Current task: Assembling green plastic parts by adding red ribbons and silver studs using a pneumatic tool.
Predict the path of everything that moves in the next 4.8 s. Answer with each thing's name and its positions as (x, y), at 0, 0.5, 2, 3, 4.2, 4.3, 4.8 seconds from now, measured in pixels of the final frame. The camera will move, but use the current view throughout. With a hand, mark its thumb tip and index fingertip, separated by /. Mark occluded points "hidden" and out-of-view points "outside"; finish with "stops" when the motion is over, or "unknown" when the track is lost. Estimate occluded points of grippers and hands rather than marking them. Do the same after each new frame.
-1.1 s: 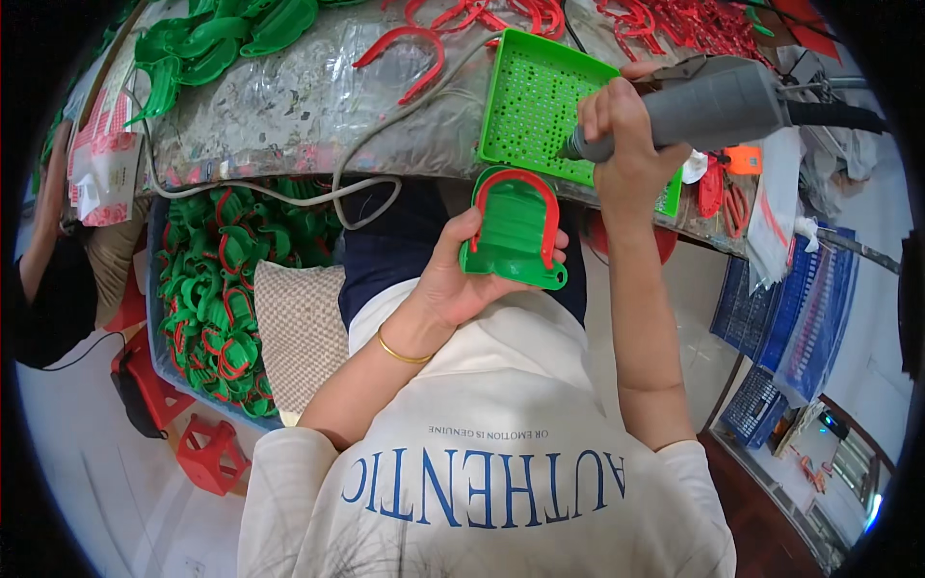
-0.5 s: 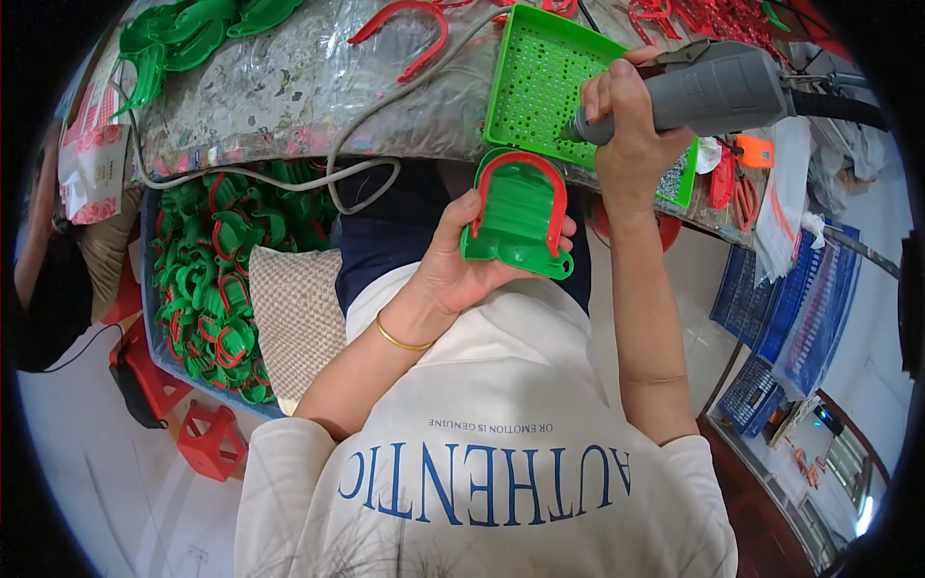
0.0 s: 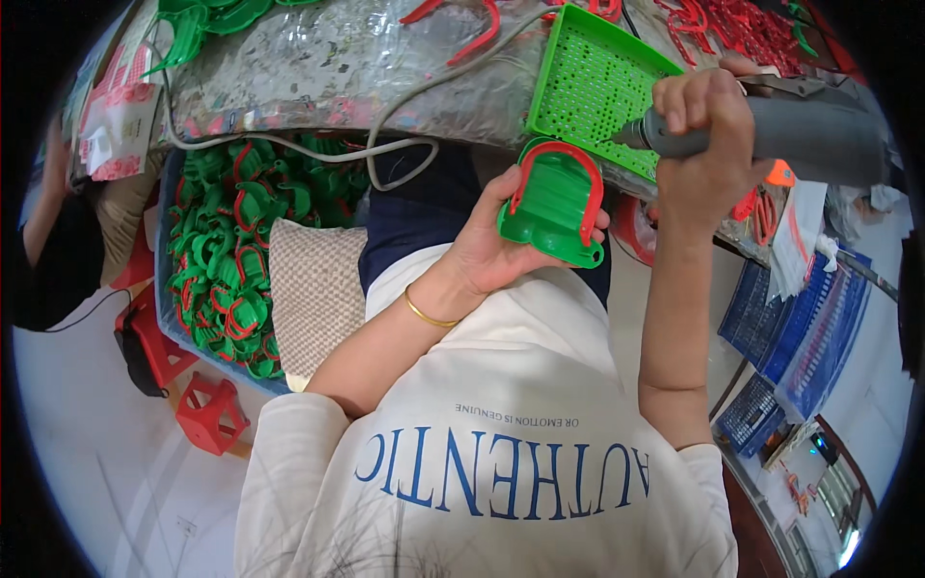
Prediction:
gray powered screwdriver: (773, 134) (710, 197) (780, 113) hidden hidden hidden hidden
green plastic shell with red rim: (554, 204) (550, 217) (225, 232) hidden hidden hidden hidden
green plastic crocodile head shell: hidden hidden outside outside (492, 38) (490, 60) (470, 100)
left hand: (512, 158)/(585, 179) (512, 158)/(572, 163) (196, 244)/(217, 207) (217, 98)/(193, 92) (464, 141)/(474, 115) (501, 177)/(512, 148) (463, 127)/(395, 46)
right hand: (718, 84)/(720, 59) (635, 131)/(633, 84) unknown

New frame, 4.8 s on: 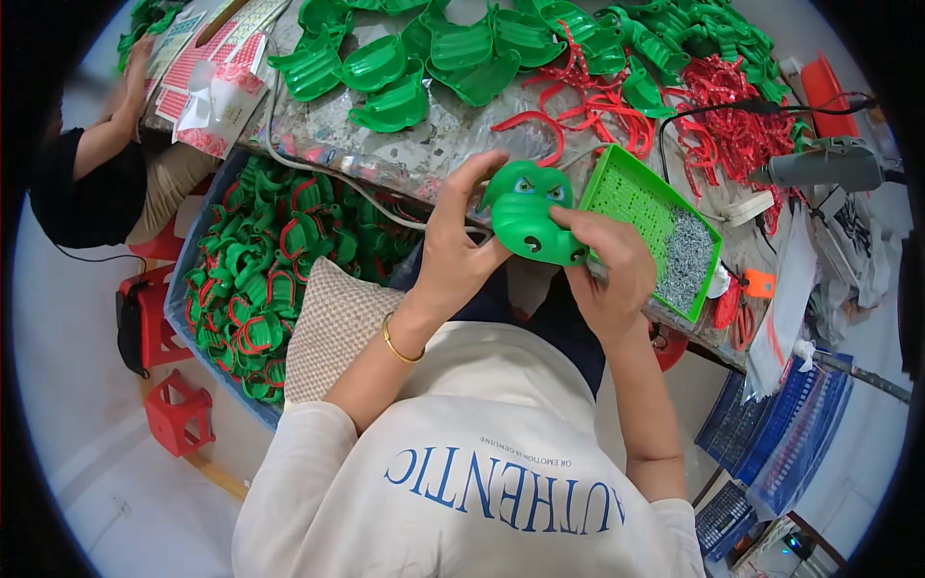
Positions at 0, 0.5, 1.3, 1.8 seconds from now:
green plastic crocodile head shell: (535, 212) (497, 236) (544, 264) (612, 275)
red U-shaped plastic strip: (539, 127) (539, 127) (582, 198) (626, 231)
left hand: (528, 232)/(499, 159) (488, 221)/(511, 202) (515, 224)/(552, 228) (586, 224)/(626, 237)
right hand: (563, 239)/(576, 223) (573, 154)/(579, 123) (610, 197)/(608, 185) (648, 229)/(648, 217)

